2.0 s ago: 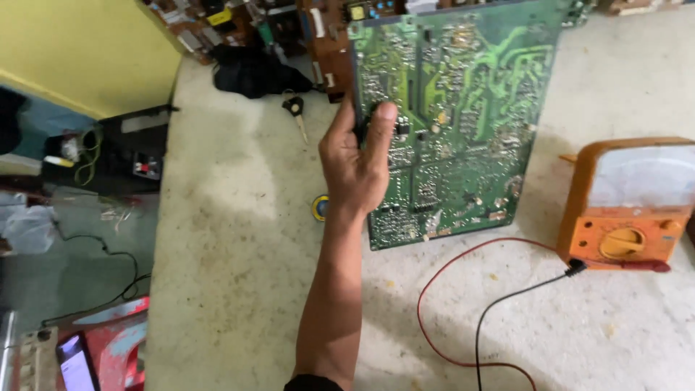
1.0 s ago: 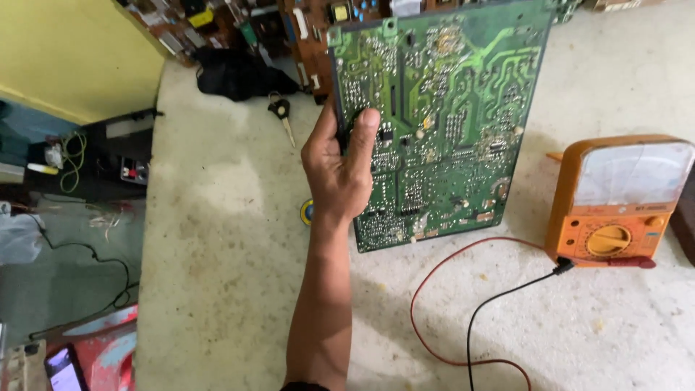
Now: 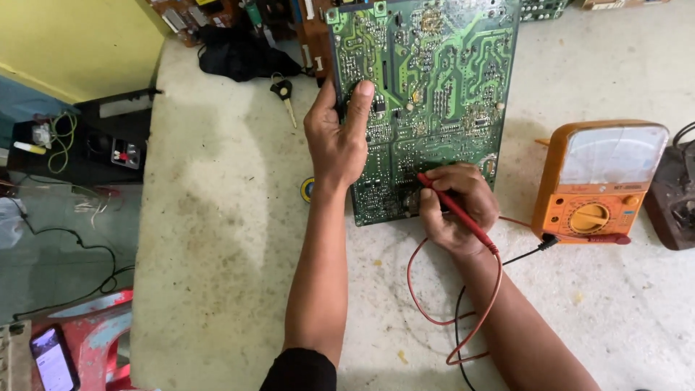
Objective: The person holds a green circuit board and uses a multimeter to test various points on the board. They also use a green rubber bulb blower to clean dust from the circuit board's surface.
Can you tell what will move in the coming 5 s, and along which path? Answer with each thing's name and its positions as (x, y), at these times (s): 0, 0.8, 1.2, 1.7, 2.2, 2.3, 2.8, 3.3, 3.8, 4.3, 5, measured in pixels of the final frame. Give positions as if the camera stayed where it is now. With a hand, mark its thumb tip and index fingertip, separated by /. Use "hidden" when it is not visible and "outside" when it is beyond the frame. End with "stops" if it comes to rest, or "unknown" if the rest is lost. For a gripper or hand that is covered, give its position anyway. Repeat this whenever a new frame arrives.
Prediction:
green circuit board: (424, 109) (421, 108) (422, 109) (421, 109) (419, 110) (420, 109) (422, 110) (393, 132) (466, 37) (405, 97) (416, 111)
red multimeter probe: (458, 213) (460, 206) (460, 206) (459, 204) (456, 204) (455, 204) (463, 204) (518, 161) (508, 174) (427, 220) (450, 264)
left hand: (365, 89)/(363, 64) (365, 88)/(359, 62) (365, 88)/(359, 61) (366, 87)/(358, 60) (365, 88)/(358, 60) (365, 88)/(357, 60) (366, 87)/(361, 60) (296, 85)/(300, 37) (307, 127)/(350, 64) (342, 127)/(282, 60) (345, 132)/(290, 56)
right hand: (427, 188)/(437, 188) (432, 181)/(440, 183) (432, 179)/(441, 181) (431, 178)/(439, 180) (430, 178)/(437, 180) (430, 178)/(437, 180) (444, 176)/(448, 175) (482, 124)/(471, 105) (498, 115)/(478, 88) (394, 181)/(406, 179) (463, 235)/(430, 238)

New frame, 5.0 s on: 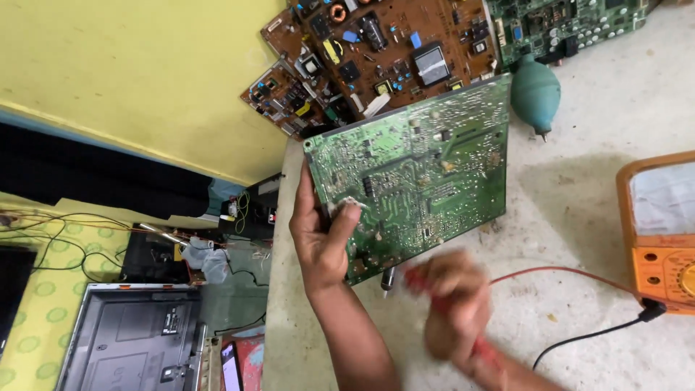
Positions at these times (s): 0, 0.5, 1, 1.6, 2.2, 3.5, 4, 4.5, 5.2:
red multimeter probe: (456, 320) (484, 223) (483, 231) (480, 229) stops
left hand: (349, 208)/(310, 162) (360, 210)/(324, 159) (355, 213)/(320, 165) stops
right hand: (465, 292)/(441, 293) (450, 193)/(469, 197) (441, 199)/(459, 202) (436, 201)/(451, 200) stops

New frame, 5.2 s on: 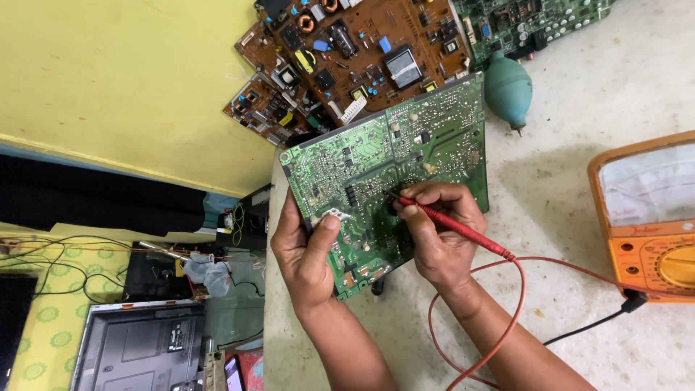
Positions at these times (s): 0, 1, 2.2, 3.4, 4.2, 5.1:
red multimeter probe: (454, 225) (462, 221) (518, 204) (460, 218) stops
left hand: (331, 225)/(295, 179) (331, 219)/(295, 174) (316, 209)/(287, 173) (334, 225)/(301, 182) stops
right hand: (408, 202)/(423, 201) (418, 198)/(433, 198) (485, 170)/(501, 171) (401, 198)/(420, 195) (396, 195)/(410, 193) (395, 195)/(411, 193)

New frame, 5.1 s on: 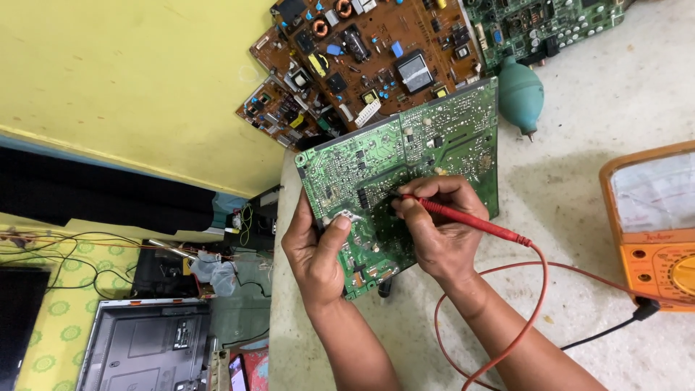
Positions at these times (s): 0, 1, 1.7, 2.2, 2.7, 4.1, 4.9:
green circuit board: (403, 182) (402, 182) (403, 182) (352, 130) (450, 112) (423, 258) (423, 258)
red multimeter probe: (469, 219) (464, 217) (526, 211) (475, 212) (578, 179) (515, 364) (515, 364)
long black plastic tool: (384, 288) (384, 288) (384, 288) (384, 288) (384, 288) (366, 245) (387, 248)
left hand: (343, 227)/(308, 183) (343, 224)/(308, 178) (338, 223)/(302, 182) (301, 230)/(267, 205) (315, 221)/(331, 163) (378, 278)/(367, 257) (367, 273)/(365, 265)
right hand: (404, 197)/(420, 195) (403, 196)/(420, 194) (499, 157)/(492, 149) (462, 160)/(444, 127) (537, 119)/(568, 70) (539, 324)/(503, 303) (631, 337)/(629, 328)

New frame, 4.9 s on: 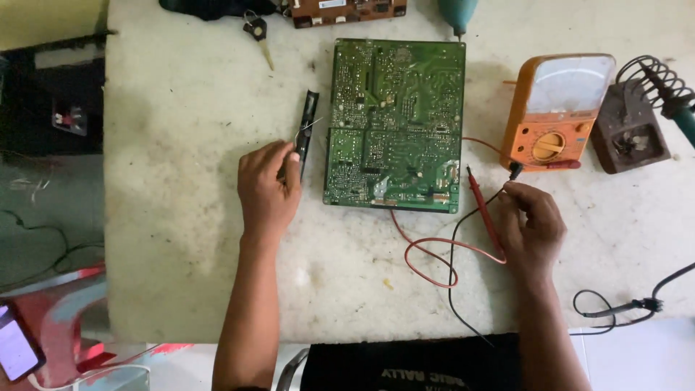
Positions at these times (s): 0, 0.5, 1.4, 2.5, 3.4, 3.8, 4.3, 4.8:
green rubber bulb blower: (457, 9) (457, 9) (457, 9) (499, 51) (475, 100) (457, 100) (464, 115) (455, 106)
long black plastic tool: (305, 133) (307, 138) (334, 102) (317, 107) stops
left hand: (297, 151)/(294, 142) (307, 169)/(291, 170) (346, 117)/(332, 116) (335, 123)/(319, 127) (321, 129)/(321, 130) (353, 124)/(336, 129) (365, 123)/(339, 134) (365, 124)/(337, 131)
right hand: (507, 195)/(510, 188) (511, 201)/(507, 191) (438, 145)/(460, 123) (489, 54)/(495, 31) (480, 98)/(481, 74) (483, 92)/(469, 71) (467, 105)/(463, 93) (447, 94)/(458, 91)

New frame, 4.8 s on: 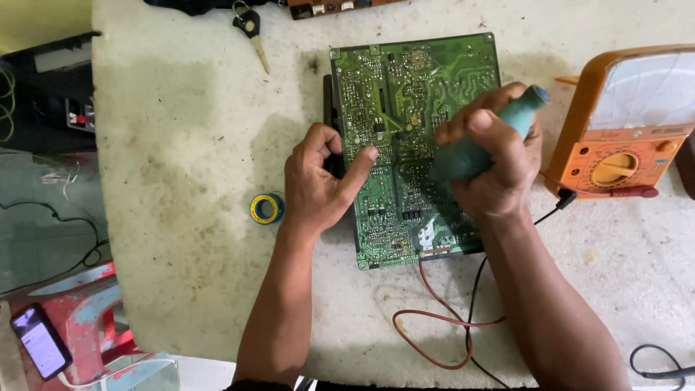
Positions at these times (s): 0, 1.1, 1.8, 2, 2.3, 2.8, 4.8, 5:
green circuit board: (420, 149) (420, 147) (429, 151) (431, 153) (431, 147) (450, 145) (452, 144) (444, 154)
green rubber bulb blower: (485, 139) (483, 135) (595, 88) (608, 73) (661, 45) (581, 129) hidden (646, 260)
left hand: (370, 151)/(336, 159) (370, 154)/(336, 163) (373, 155)/(339, 153) (372, 153)/(339, 102) (354, 144)/(337, 98) (350, 155)/(336, 112) (344, 163)/(323, 121) (343, 169)/(320, 129)
right hand: (476, 120)/(491, 116) (461, 120)/(485, 121) (664, 46)/(618, 39) outside/(640, 25) (692, 48)/outside (594, 111)/(589, 92) unknown

